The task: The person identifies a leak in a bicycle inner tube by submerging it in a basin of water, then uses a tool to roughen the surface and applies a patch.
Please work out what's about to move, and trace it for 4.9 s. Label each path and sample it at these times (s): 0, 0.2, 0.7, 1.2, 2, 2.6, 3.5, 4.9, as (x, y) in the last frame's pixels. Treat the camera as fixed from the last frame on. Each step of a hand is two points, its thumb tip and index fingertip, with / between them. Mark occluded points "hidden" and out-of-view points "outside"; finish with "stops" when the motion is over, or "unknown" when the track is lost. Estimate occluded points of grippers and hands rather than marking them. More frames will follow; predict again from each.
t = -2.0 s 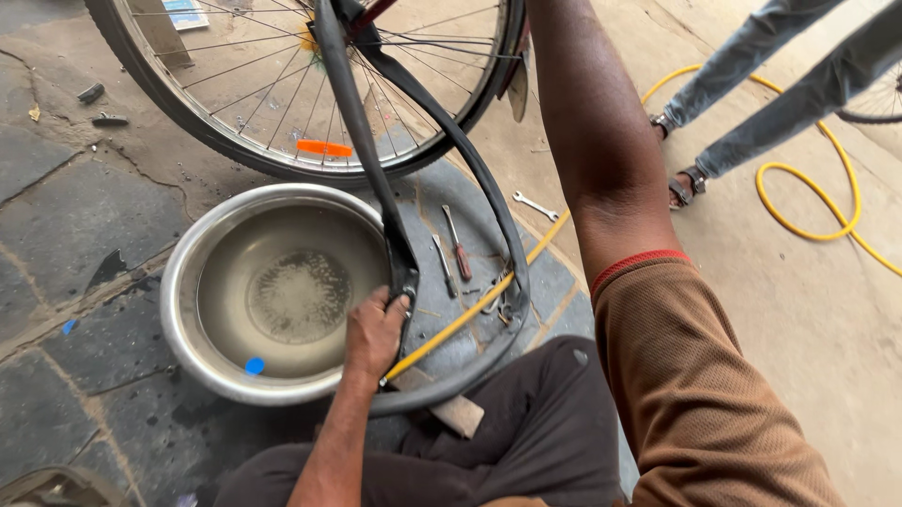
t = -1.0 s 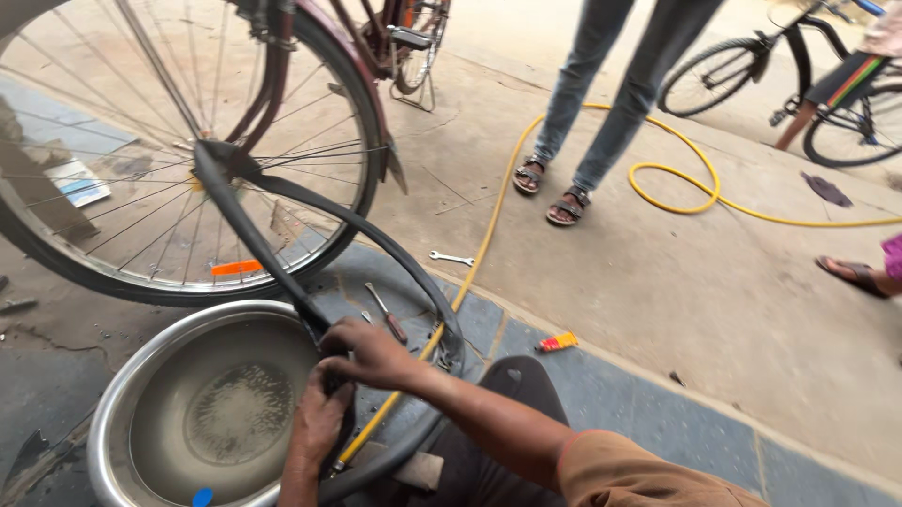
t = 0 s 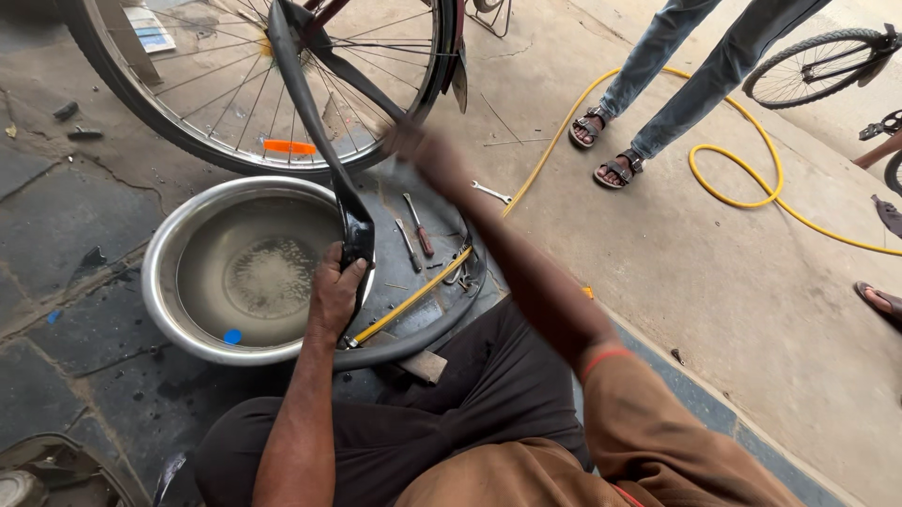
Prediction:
black bicycle inner tube: (358, 232) (363, 238) (346, 224) (345, 215) (339, 212) (332, 214) (323, 207) (336, 220)
left hand: (362, 261)/(364, 255) (366, 263)/(365, 258) (353, 254)/(356, 250) (352, 258)/(355, 251) (345, 255)/(352, 252) (339, 256)/(341, 249) (332, 253)/(335, 249) (347, 259)/(341, 249)
right hand: (395, 153)/(389, 148) (495, 2)/outside (405, 201)/(388, 160) (359, 257)/(361, 246) (350, 256)/(358, 249) (345, 252)/(348, 246) (335, 241)/(342, 239) (344, 251)/(349, 249)

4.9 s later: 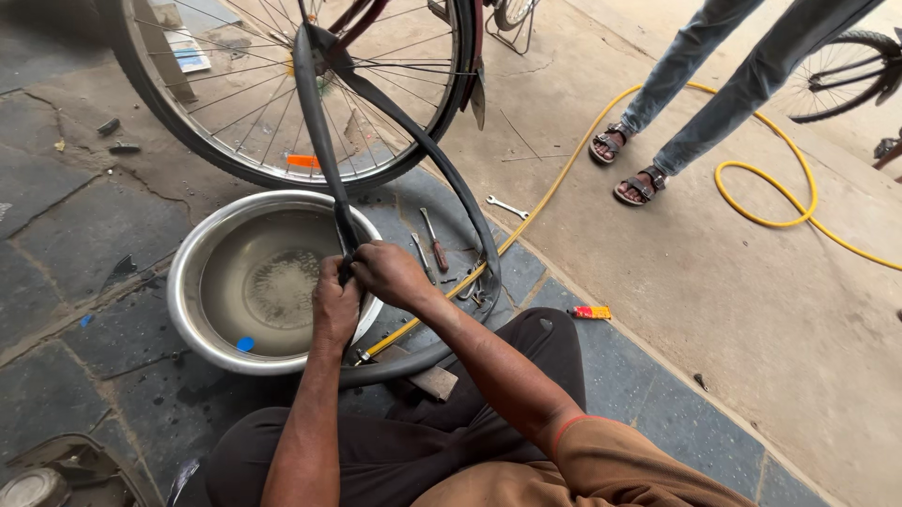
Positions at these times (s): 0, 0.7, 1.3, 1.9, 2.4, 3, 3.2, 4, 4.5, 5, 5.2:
black bicycle inner tube: (347, 237) (344, 240) (346, 240) (339, 236) (356, 251) (359, 247) (360, 241) (364, 240) stops
left hand: (356, 274)/(350, 264) (346, 279)/(344, 268) (347, 280)/(348, 271) (343, 271)/(343, 261) (359, 289)/(362, 280) (353, 290)/(353, 252) (352, 287)/(353, 251) (363, 261)/(370, 265) (360, 256)/(374, 257) stops
right hand: (353, 266)/(358, 264) (355, 261)/(359, 262) (350, 277)/(359, 270) (353, 264)/(357, 261) (367, 274)/(370, 270) (362, 276)/(365, 240) (364, 270)/(369, 244) (374, 272)/(377, 266) (395, 235)/(370, 265) (383, 261)/(377, 267) (388, 260)/(373, 269)

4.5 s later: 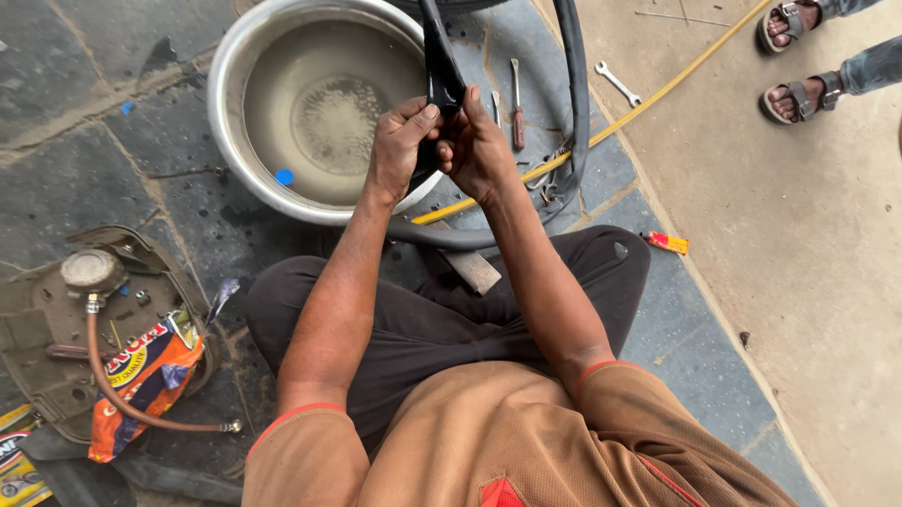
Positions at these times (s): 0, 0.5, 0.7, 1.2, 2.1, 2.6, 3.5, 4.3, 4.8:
black bicycle inner tube: (444, 79) (456, 80) (450, 81) (448, 88) (479, 79) (454, 65) (458, 74) (450, 99) (467, 97)
left hand: (434, 105)/(450, 111) (439, 112)/(453, 108) (433, 106)/(450, 109) (428, 115)/(434, 133) (484, 116)/(471, 125) (453, 95)/(458, 104) (459, 91)/(467, 102) (444, 89)/(440, 120) (466, 130)/(481, 126)
right hand: (481, 88)/(441, 118) (455, 116)/(446, 122) (463, 117)/(442, 123) (460, 119)/(443, 129) (447, 143)/(440, 143) (471, 110)/(450, 111) (460, 123)/(457, 115) (460, 167)/(455, 167) (485, 154)/(469, 150)

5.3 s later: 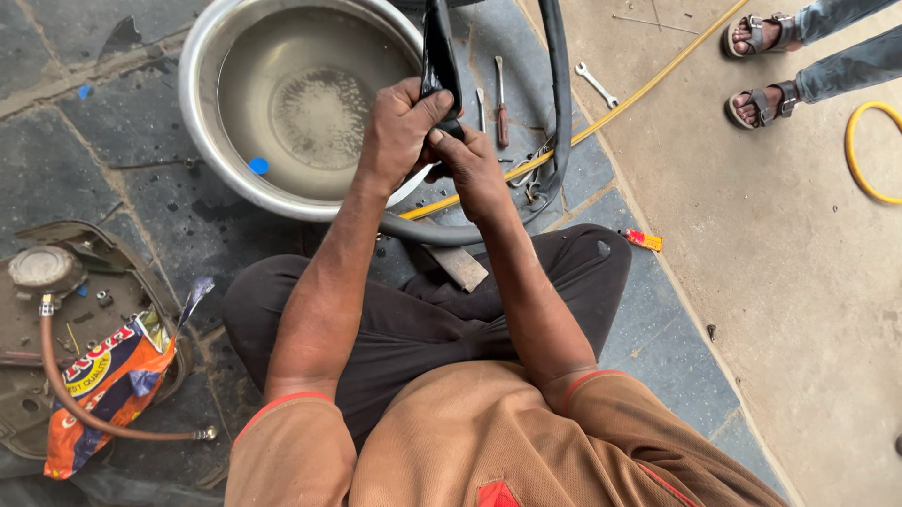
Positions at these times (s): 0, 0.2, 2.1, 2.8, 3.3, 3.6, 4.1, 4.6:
black bicycle inner tube: (441, 73) (433, 69) (439, 89) (441, 118) (427, 206) (439, 126) (437, 81) (431, 70)
flat sandpaper block: (455, 262) (455, 262) (455, 262) (455, 262) (455, 262) (431, 242) (398, 214) (447, 257)
left hand: (451, 101)/(450, 118) (439, 82)/(445, 101) (440, 140)/(450, 101) (442, 149)/(454, 96) (445, 181)/(449, 186) (432, 173)/(445, 128) (432, 133)/(448, 96) (428, 114)/(436, 88)
right hand: (439, 129)/(427, 142) (437, 135)/(425, 149) (509, 25)/(534, 1) (555, 193)/(567, 187) (478, 275)/(488, 267) (429, 315)/(441, 303) (396, 243)/(414, 222) (443, 287)/(439, 234)

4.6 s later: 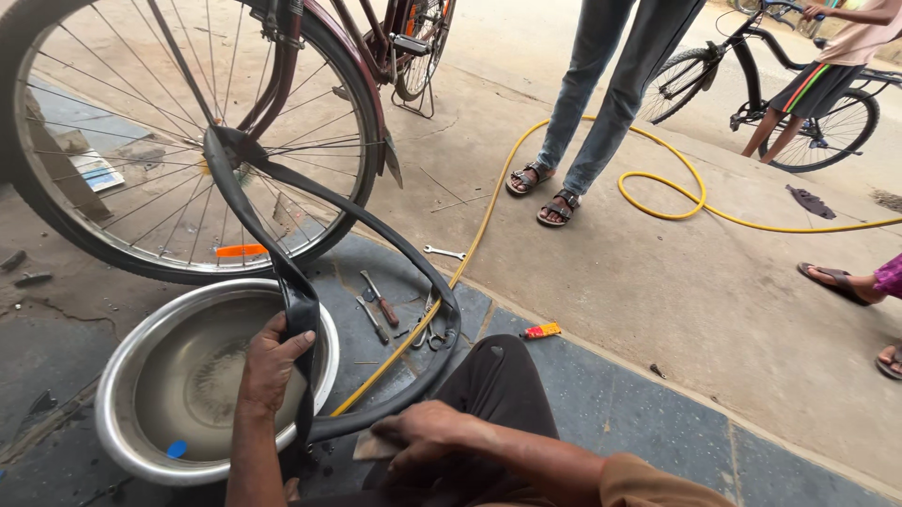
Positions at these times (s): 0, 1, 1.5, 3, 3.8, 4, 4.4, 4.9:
black bicycle inner tube: (300, 307) (287, 336) (297, 329) (306, 329) (290, 321) (292, 326) (304, 325) (275, 326)
flat sandpaper block: (388, 441) (339, 377) (325, 294) (355, 360) (334, 350) (313, 290) (320, 294) (385, 325)
left hand: (312, 336)/(311, 316) (301, 373)/(293, 338) (310, 370)/(317, 344) (314, 367)/(314, 344) (302, 368)/(303, 333) (302, 374)/(305, 341) (311, 371)/(315, 340) (288, 364)/(268, 322)
right hand: (396, 471)/(375, 425) (338, 361)/(341, 315) (311, 246)/(321, 243) (379, 292)/(371, 266) (314, 260)/(327, 232) (296, 265)/(304, 251) (307, 269)/(318, 246) (388, 298)/(369, 306)

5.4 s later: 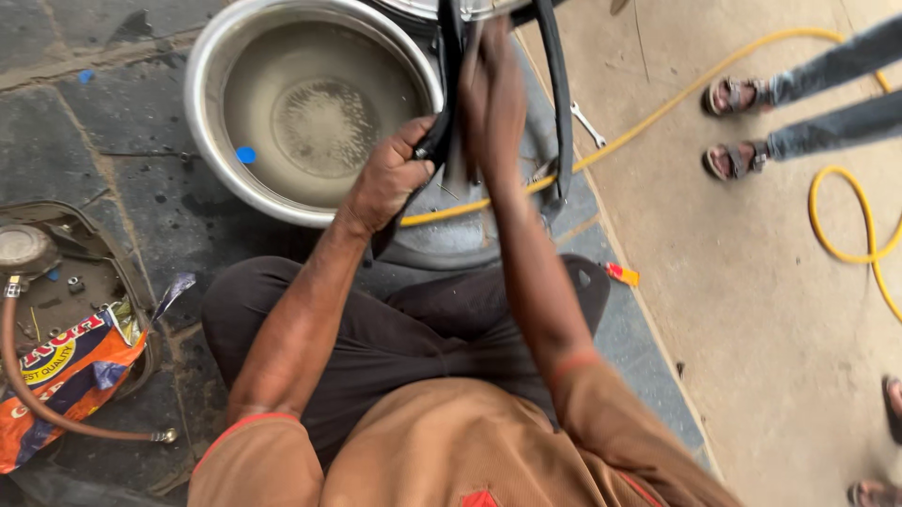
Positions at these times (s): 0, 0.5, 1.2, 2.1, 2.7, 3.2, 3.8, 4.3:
black bicycle inner tube: (444, 113) (463, 104) (447, 104) (465, 92) (453, 106) (461, 121) (461, 104) (459, 108)
flat sandpaper block: (469, 106) (496, 76) (501, 157) (459, 198) (524, 169) (531, 78) (486, 202) (620, 140)
left hand: (435, 174)/(460, 123) (441, 165)/(470, 110) (443, 158)/(453, 121) (433, 163)/(462, 128) (437, 174)/(459, 124) (442, 173)/(459, 141) (445, 157)/(463, 141) (444, 165)/(457, 148)
right hand: (473, 58)/(485, 31) (520, 6)/outside (515, 117)/(523, 94) (471, 118)/(484, 88) (536, 142)/(534, 114) (547, 42)/(587, 10) (485, 142)/(498, 111) (654, 95)/(626, 79)

